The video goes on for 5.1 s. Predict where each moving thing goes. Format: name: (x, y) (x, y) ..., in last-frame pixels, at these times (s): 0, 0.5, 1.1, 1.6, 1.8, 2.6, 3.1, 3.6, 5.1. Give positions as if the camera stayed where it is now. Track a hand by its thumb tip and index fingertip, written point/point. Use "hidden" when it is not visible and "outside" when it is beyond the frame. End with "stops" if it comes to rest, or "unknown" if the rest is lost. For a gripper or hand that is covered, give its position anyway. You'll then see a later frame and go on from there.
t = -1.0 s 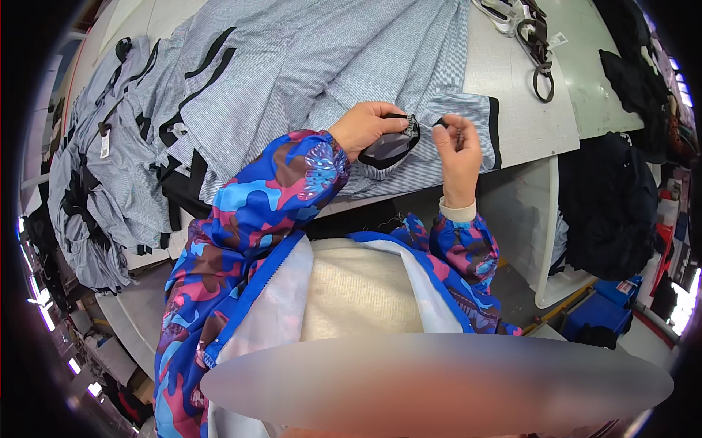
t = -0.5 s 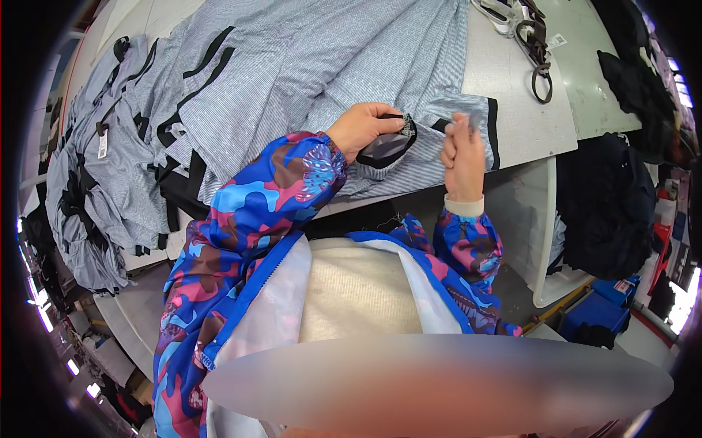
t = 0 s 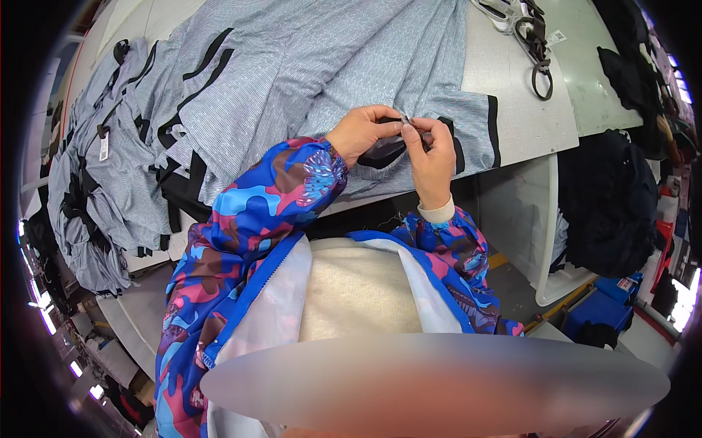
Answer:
small dark thread snips: (422, 135) (437, 116) (427, 141) (450, 153) (478, 142) (473, 131) (445, 136) (439, 134) (441, 142)
grey T-shirt with black trim: (384, 85) (385, 85) (386, 87) (382, 96) (376, 103) (391, 82) (391, 79) (389, 81) (400, 71)
left hand: (401, 126)/(405, 123) (401, 127)/(404, 123) (380, 131)/(386, 124) (366, 162)/(365, 149) (395, 249)/(400, 243) (417, 125)/(420, 117) (414, 122)/(420, 119) (409, 122)/(415, 126) (422, 123)/(429, 116)
right hand: (407, 128)/(417, 124) (437, 119)/(427, 113) (411, 139)/(420, 136) (432, 145)/(440, 142) (459, 140)/(458, 144) (453, 129)/(456, 130) (434, 134)/(437, 126) (428, 139)/(430, 122) (427, 140)/(430, 128)

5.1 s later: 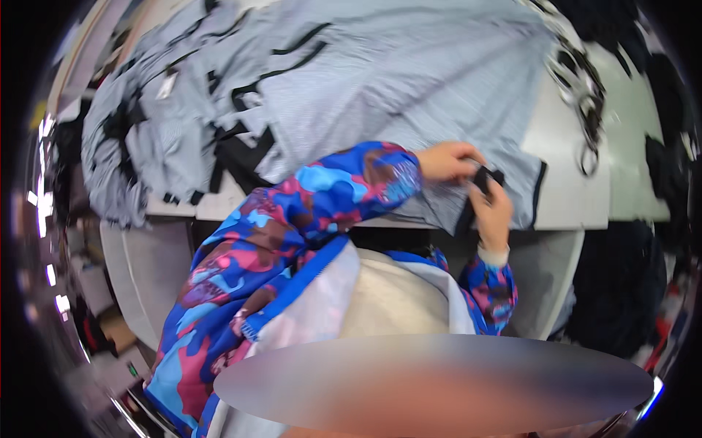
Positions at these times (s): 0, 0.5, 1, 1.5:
small dark thread snips: (484, 193) (499, 199) (447, 166) (449, 195)
grey T-shirt with black trim: (466, 118) (442, 135) stops
grey T-shirt with black trim: (362, 82) (354, 83) (408, 107) (433, 128)
left hand: (474, 172)/(480, 167) (296, 70)/(290, 62) (416, 173)/(413, 163) (434, 177)/(430, 168)
right hand: (472, 188)/(478, 178) (490, 188)/(495, 187) (432, 151)/(426, 152) (438, 183)/(439, 173)

